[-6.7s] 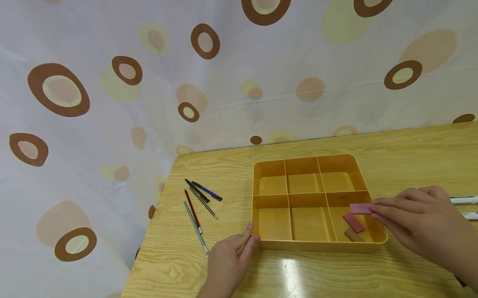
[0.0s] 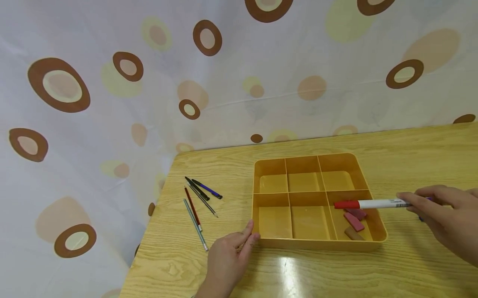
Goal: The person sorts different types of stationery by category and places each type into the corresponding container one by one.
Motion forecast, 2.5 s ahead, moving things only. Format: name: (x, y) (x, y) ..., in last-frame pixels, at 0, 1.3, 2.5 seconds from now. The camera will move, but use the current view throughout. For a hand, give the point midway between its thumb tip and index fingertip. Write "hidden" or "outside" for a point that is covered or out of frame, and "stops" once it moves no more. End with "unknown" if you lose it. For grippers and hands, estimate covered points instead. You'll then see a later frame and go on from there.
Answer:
red-capped white marker: (375, 204) (326, 230) (323, 236)
right hand: (402, 198) (352, 221) (337, 230)

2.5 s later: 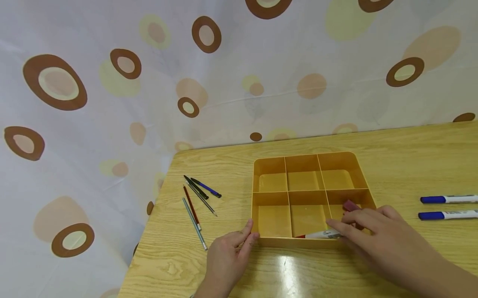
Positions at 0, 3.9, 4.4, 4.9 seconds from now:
blue-capped white marker: (451, 214) hidden hidden (405, 195)

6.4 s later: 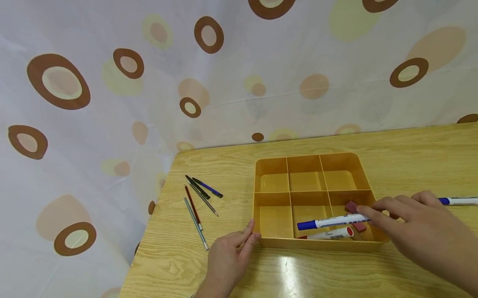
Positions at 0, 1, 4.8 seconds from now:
blue-capped white marker: (335, 221) (323, 227) (323, 228)
blue-capped white marker: (459, 201) (459, 201) (408, 189)
right hand: (374, 219) (358, 225) (441, 185)

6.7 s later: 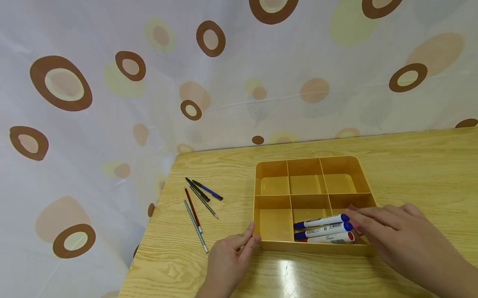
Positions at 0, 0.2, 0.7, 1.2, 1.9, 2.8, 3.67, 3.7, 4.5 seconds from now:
blue ballpoint pen: (208, 190) (208, 190) (208, 190) (208, 190) (208, 190) (210, 191) (216, 183) (216, 183) (229, 180)
left hand: (262, 227) (262, 226) (262, 227) (262, 227) (241, 212) (217, 188) (222, 184) (222, 184) (234, 180)
right hand: (354, 223) (362, 222) (383, 225) (380, 232) stops

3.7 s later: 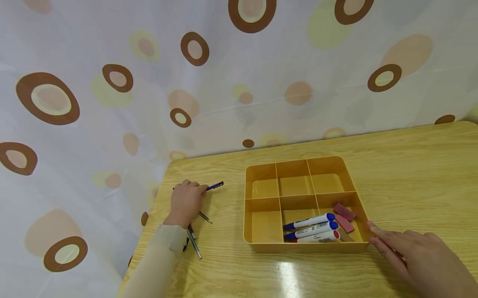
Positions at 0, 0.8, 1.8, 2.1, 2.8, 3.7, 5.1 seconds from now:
blue ballpoint pen: (208, 189) (220, 184) (247, 202) (253, 206) (259, 206) stops
left hand: (214, 189) (225, 185) (247, 202) (253, 202) (262, 203) (257, 196) (195, 194)

